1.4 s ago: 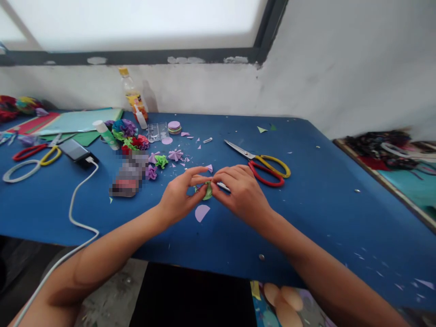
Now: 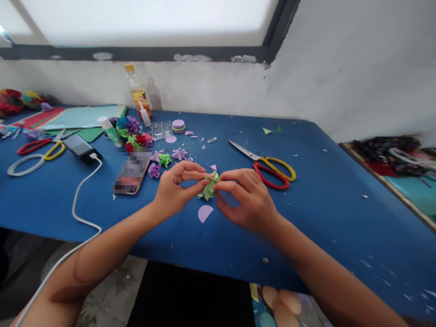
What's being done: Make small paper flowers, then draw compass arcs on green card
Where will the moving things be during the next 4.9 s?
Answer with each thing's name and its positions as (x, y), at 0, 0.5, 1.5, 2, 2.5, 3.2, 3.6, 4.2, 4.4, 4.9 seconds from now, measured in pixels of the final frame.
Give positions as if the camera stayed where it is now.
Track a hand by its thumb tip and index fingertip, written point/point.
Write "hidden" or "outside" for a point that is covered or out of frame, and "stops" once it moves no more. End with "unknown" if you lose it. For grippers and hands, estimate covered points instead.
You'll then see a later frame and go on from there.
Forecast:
pleated light green paper piece: (207, 193) (210, 194) (211, 199) (213, 201) (213, 201) (212, 195) (211, 194) (209, 197) stops
left hand: (210, 180)/(202, 173) (209, 182)/(209, 171) (211, 185)/(213, 169) (212, 186)/(214, 171) (211, 185)/(214, 172) (208, 186)/(214, 179) (212, 187)/(213, 177) (214, 187)/(212, 173) (212, 186)/(212, 174) (210, 188)/(213, 180)
right hand: (218, 190)/(215, 190) (219, 187)/(212, 187) (218, 187)/(215, 186) (218, 185)/(219, 188) (216, 186)/(214, 186) (216, 183)/(218, 178) (218, 183)/(216, 183) (217, 186)/(216, 187) stops

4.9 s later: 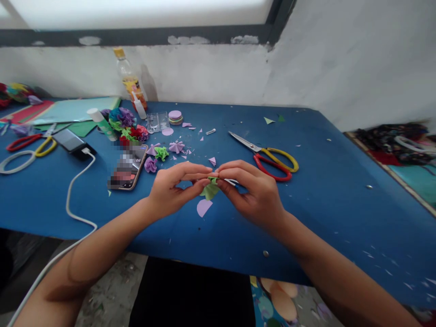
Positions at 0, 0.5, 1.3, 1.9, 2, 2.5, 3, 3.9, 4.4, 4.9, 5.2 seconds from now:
ruffled green paper flower: (213, 183) (212, 183) (214, 179) (213, 177) (213, 177) (210, 185) (207, 181) (209, 181) (210, 182) (213, 189) (215, 195)
left hand: (209, 182)/(212, 173) (212, 184)/(213, 174) (209, 182)/(210, 183) (209, 177)/(211, 178) (211, 178)/(208, 178) (208, 179)/(212, 177) (205, 173)/(208, 170) (204, 174)/(209, 171) (211, 179)/(218, 178) (219, 191)/(206, 191) (222, 200)/(209, 199)
right hand: (217, 180)/(215, 181) (216, 180)/(216, 182) (212, 177)/(215, 180) (215, 177)/(216, 180) (215, 177)/(216, 181) (213, 181)/(211, 174) (211, 190)/(208, 190) (217, 177)/(216, 178) (217, 177)/(213, 179) (215, 183)/(210, 188) (218, 195)/(217, 202)

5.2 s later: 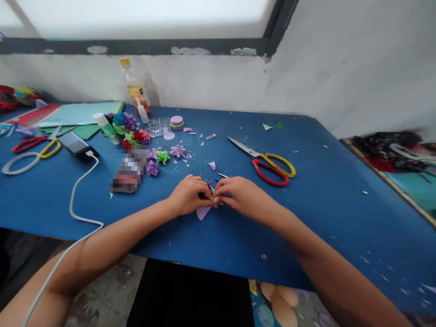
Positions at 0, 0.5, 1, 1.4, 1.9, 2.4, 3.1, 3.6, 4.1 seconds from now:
ruffled green paper flower: (215, 198) (215, 202) (224, 185) (219, 179) (221, 178) (220, 178) stops
left hand: (221, 203)/(208, 202) (220, 204)/(207, 204) (217, 195)/(204, 193) (215, 196)/(208, 183) (212, 190)/(210, 177) (210, 184)/(212, 185) (212, 188)/(211, 186) (209, 183)/(211, 180) (207, 183)/(204, 185)
right hand: (217, 199)/(216, 205) (215, 202)/(216, 199) (224, 172)/(213, 172) (218, 183)/(212, 161) (218, 184)/(214, 161) (217, 179)/(214, 162) (216, 178)/(211, 166) (213, 183)/(211, 167) (211, 185)/(210, 168)

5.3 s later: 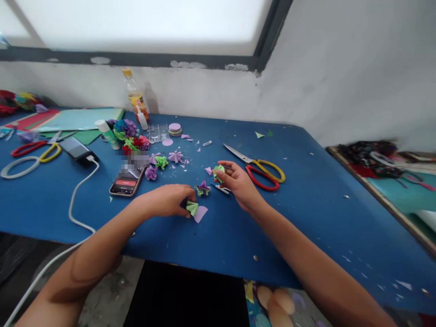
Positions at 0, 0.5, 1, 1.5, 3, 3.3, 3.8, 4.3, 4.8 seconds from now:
ruffled green paper flower: (218, 173) (198, 142) (172, 148) stops
pleated light green paper piece: (192, 208) (188, 168) (182, 145) stops
lilac pleated paper flower: (176, 157) (176, 157) (176, 157) (177, 153) (219, 203) (217, 197) (218, 195) (218, 194) (218, 199)
left hand: (189, 216)/(192, 205) (185, 171)/(184, 171) (163, 146)/(160, 136) (159, 177)/(155, 168) (217, 201)/(216, 196) (213, 194)/(218, 189) (215, 193)/(220, 192) (217, 198)/(219, 194) (221, 204)/(210, 202)
right hand: (215, 170)/(218, 164) (193, 147)/(197, 129) (193, 156)/(194, 142) (176, 159)/(173, 148) (223, 193)/(212, 194) (216, 199)/(216, 191) (220, 194)/(219, 194) (219, 195)/(215, 196) (223, 192)/(219, 186)

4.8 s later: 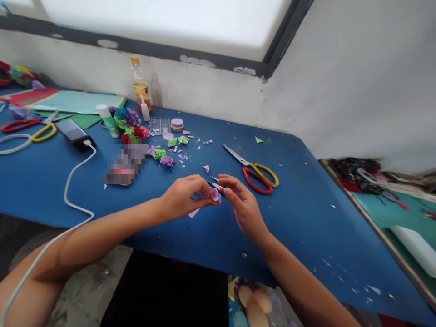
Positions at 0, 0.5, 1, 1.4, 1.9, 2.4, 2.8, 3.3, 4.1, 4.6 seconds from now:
left hand: (218, 199)/(207, 197) (213, 192)/(213, 191) (214, 202)/(215, 201) (210, 191)/(217, 188) (214, 195)/(216, 193) (214, 205)/(208, 203) (215, 191)/(208, 190) (212, 194)/(215, 196) (215, 197)/(214, 196) (212, 193)/(215, 192)
right hand: (222, 189)/(217, 183) (219, 198)/(219, 179) (215, 201)/(214, 183) (217, 195)/(216, 191) (218, 194)/(215, 194) (215, 202)/(212, 203) (220, 205)/(217, 205) (214, 197)/(214, 193) (220, 196)/(215, 196) (224, 191)/(220, 176)

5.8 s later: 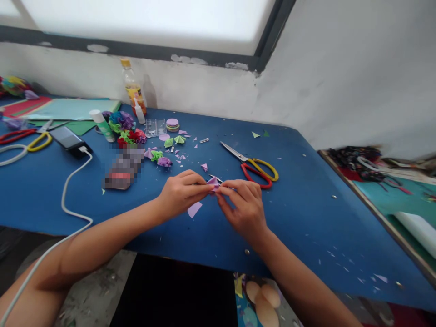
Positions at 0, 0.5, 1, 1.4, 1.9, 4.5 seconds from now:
left hand: (210, 190)/(214, 188) (212, 198)/(209, 197) (213, 199)/(213, 192) (212, 191)/(215, 187) (211, 190)/(216, 187) (211, 196)/(211, 195)
right hand: (218, 192)/(216, 190) (216, 196)/(214, 197) (219, 189)/(215, 177) (215, 193)/(214, 176) (217, 190)/(216, 188) unknown

